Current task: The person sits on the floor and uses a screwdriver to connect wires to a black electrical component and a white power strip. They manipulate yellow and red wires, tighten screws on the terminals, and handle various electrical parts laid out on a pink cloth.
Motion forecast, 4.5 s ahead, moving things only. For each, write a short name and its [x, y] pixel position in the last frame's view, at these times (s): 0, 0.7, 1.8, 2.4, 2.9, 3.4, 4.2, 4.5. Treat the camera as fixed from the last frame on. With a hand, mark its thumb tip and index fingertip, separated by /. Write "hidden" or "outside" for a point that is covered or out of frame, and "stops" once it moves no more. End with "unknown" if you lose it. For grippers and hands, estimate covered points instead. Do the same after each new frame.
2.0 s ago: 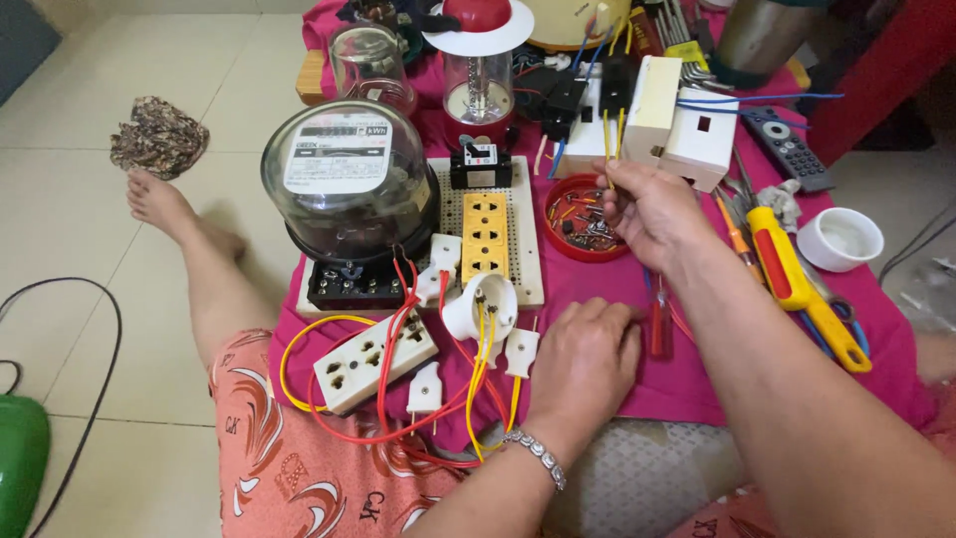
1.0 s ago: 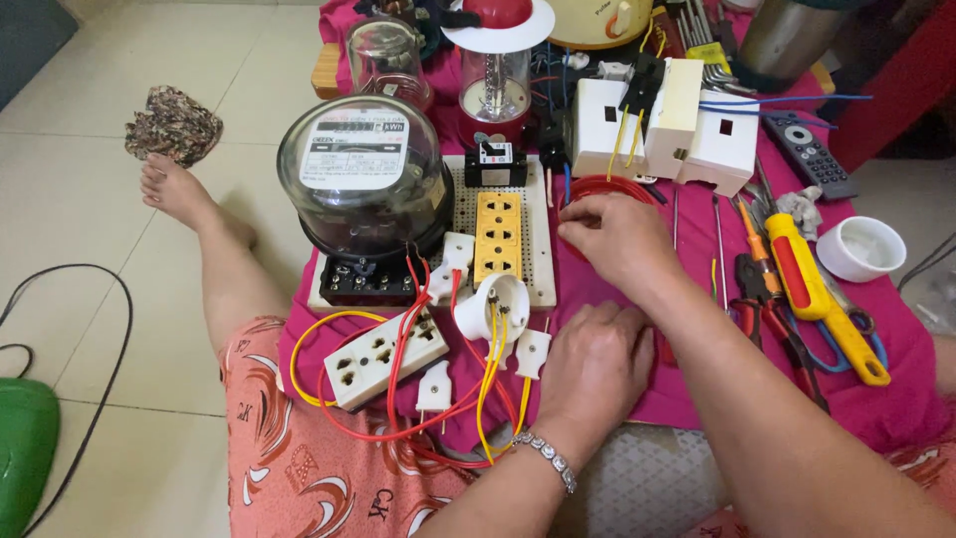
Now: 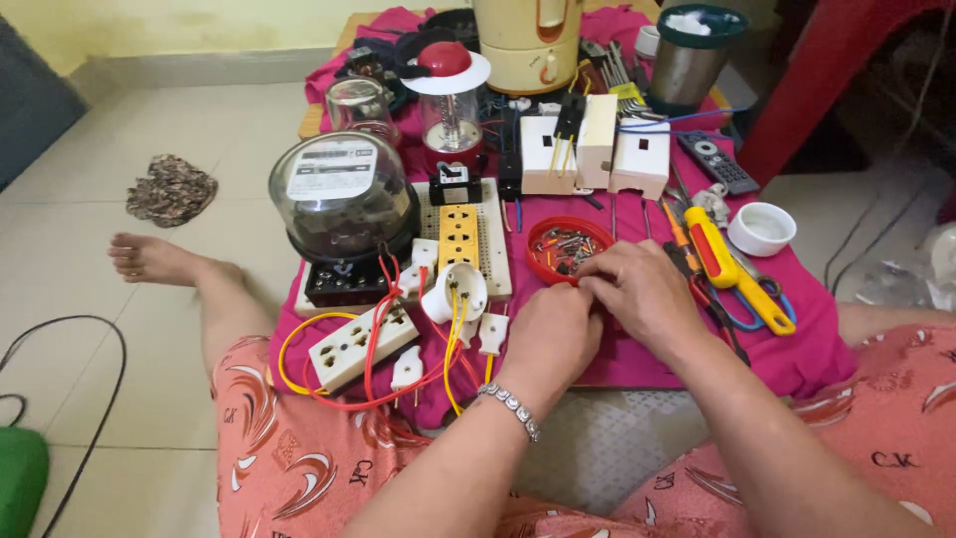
red-handled screwdriver: [614, 217] [614, 217] [614, 217] [614, 217] [670, 218] [776, 188] [518, 57] [512, 63]
left hand: [590, 318]/[582, 312] [499, 263]/[508, 252] [620, 302]/[640, 293] [632, 309]/[621, 281] [606, 269]/[601, 254] [575, 250]/[569, 203] [475, 207]/[482, 194] [469, 206]/[477, 196]
right hand: [588, 284]/[578, 277] [655, 274]/[651, 265] [647, 281]/[647, 253] [632, 272]/[629, 258] [660, 233]/[663, 198] [807, 172]/[767, 179] [483, 165]/[479, 161] [479, 165]/[478, 163]

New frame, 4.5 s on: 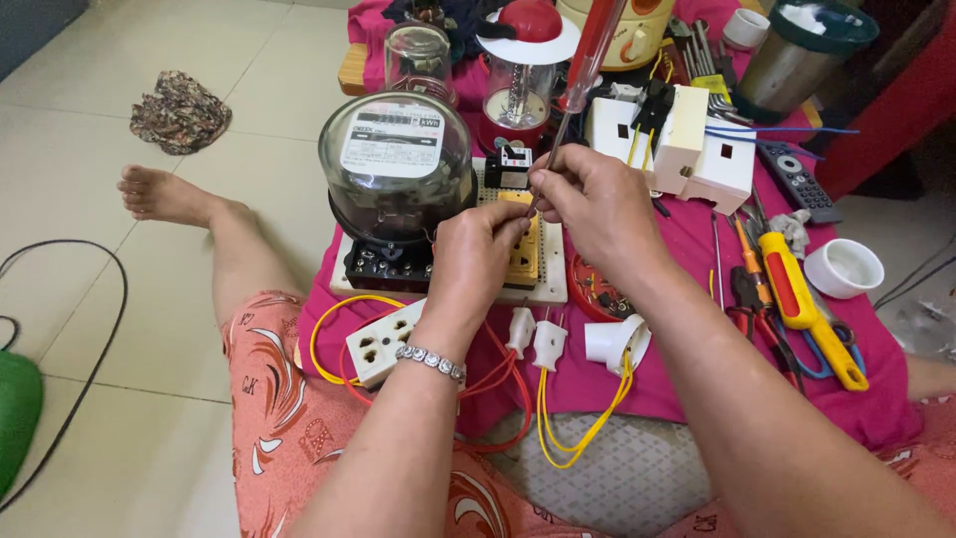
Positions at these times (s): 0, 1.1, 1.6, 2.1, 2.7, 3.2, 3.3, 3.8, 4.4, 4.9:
red-handled screwdriver: [589, 63] [556, 64] [547, 72] [530, 79] [519, 200] [501, 183] [501, 174] [512, 82] [541, 65] [508, 90]
left hand: [521, 220]/[530, 209] [523, 238]/[521, 223] [522, 242]/[518, 228] [524, 245]/[518, 237] [519, 243]/[517, 241] [517, 242]/[511, 242] [513, 242]/[509, 240] [519, 247]/[509, 245] [522, 248]/[514, 238] [525, 234]/[531, 228]
right hand: [540, 178]/[536, 174] [522, 74]/[538, 49] [501, 91]/[518, 62] [502, 119]/[497, 62] outside/[510, 25] outside/[534, 68] outside/[491, 55] outside/[500, 49] [526, 111]/[540, 88] [471, 145]/[504, 113]

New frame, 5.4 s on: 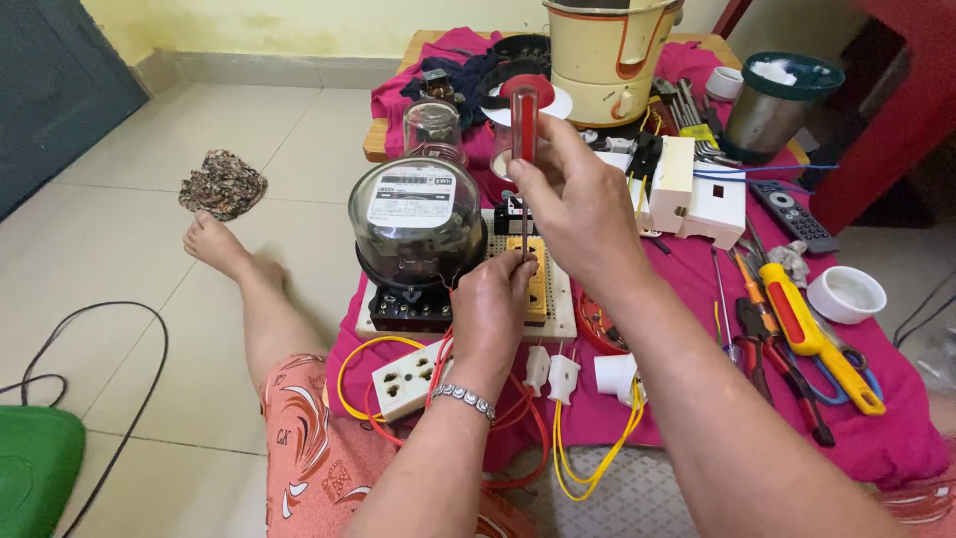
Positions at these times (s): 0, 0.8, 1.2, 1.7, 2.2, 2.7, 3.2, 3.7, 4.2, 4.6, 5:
red-handled screwdriver: [524, 131] [532, 133] [544, 127] [541, 128] [531, 129] [546, 125] [548, 121] [554, 124] [542, 125] [557, 123] [559, 123]
left hand: [531, 265]/[534, 263] [537, 270]/[532, 270] [529, 277]/[527, 267] [526, 283]/[524, 275] stops
right hand: [516, 165]/[520, 122] [502, 177]/[522, 154] [511, 178]/[537, 144] [525, 182]/[536, 138] [522, 190]/[531, 168] [526, 210]/[529, 207] [537, 223]/[523, 194] [530, 230]/[519, 195] [523, 232]/[516, 193] [528, 233]/[523, 203] [529, 232]/[523, 198]

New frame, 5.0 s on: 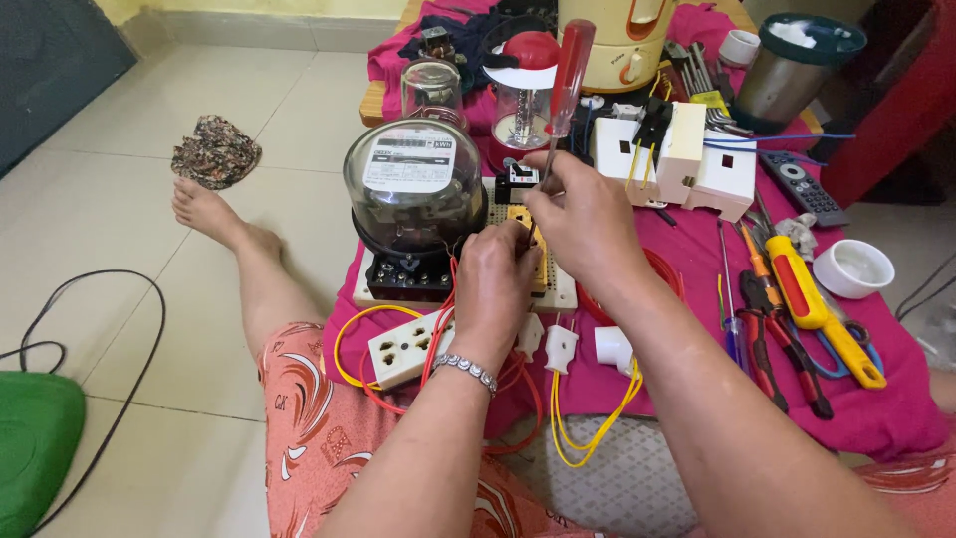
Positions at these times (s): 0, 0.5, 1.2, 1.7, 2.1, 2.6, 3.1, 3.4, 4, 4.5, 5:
red-handled screwdriver: [568, 82] [587, 90] [562, 85] [574, 85] [549, 76] [546, 86] [552, 78] [562, 78] [551, 79] [576, 76] [581, 73]

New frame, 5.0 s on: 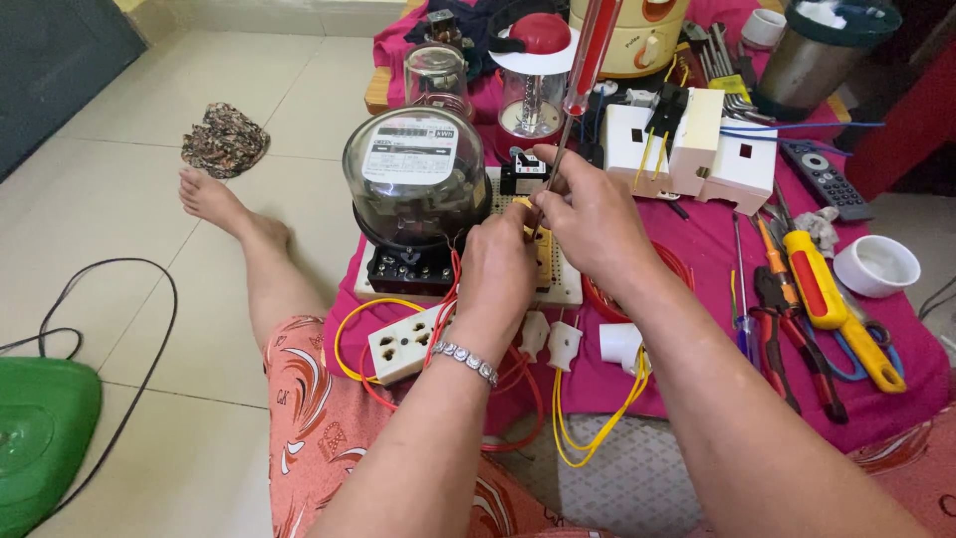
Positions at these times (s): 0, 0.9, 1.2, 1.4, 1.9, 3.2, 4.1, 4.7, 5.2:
red-handled screwdriver: [589, 60] [599, 58] [584, 67] [582, 67] [603, 63] [586, 69] [593, 66] [555, 72] [552, 64]
left hand: [531, 244]/[532, 229] [519, 254]/[528, 248] [513, 254]/[526, 251] [514, 254]/[526, 249] [517, 255]/[525, 251] [522, 256]/[525, 251] [522, 253]/[519, 251] [527, 251]/[513, 247] [523, 243]/[518, 242]
right hand: [549, 199]/[538, 148] [550, 201]/[539, 152] [546, 206]/[528, 162] [545, 199]/[528, 173] [551, 193]/[538, 165] [548, 199]/[533, 163] [545, 192]/[541, 158] [550, 203]/[531, 128] [538, 187]/[526, 156]

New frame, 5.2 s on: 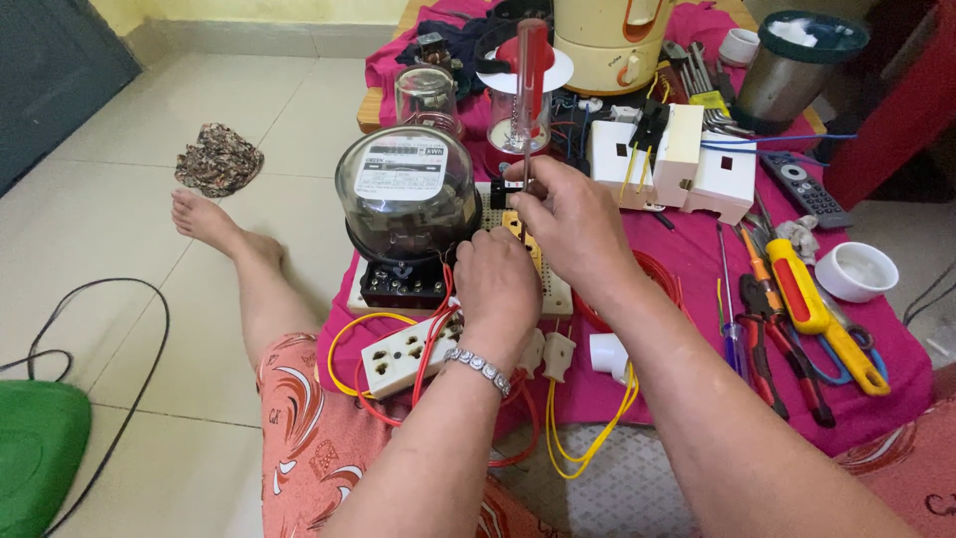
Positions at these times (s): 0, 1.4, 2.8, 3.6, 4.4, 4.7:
red dish of screws: [627, 291] [627, 291] [661, 247] [654, 245] [646, 246] [637, 271]
red-handled screwdriver: [529, 82] [791, 102] [708, 178] [701, 185] [701, 173] [672, 199]
left hand: [511, 254]/[506, 253] [559, 252]/[564, 245] stops
right hand: [520, 199]/[508, 170] [690, 192]/[694, 172] [689, 254]/[693, 258] [679, 255]/[678, 258] [686, 254]/[687, 257] [685, 269]/[685, 274]

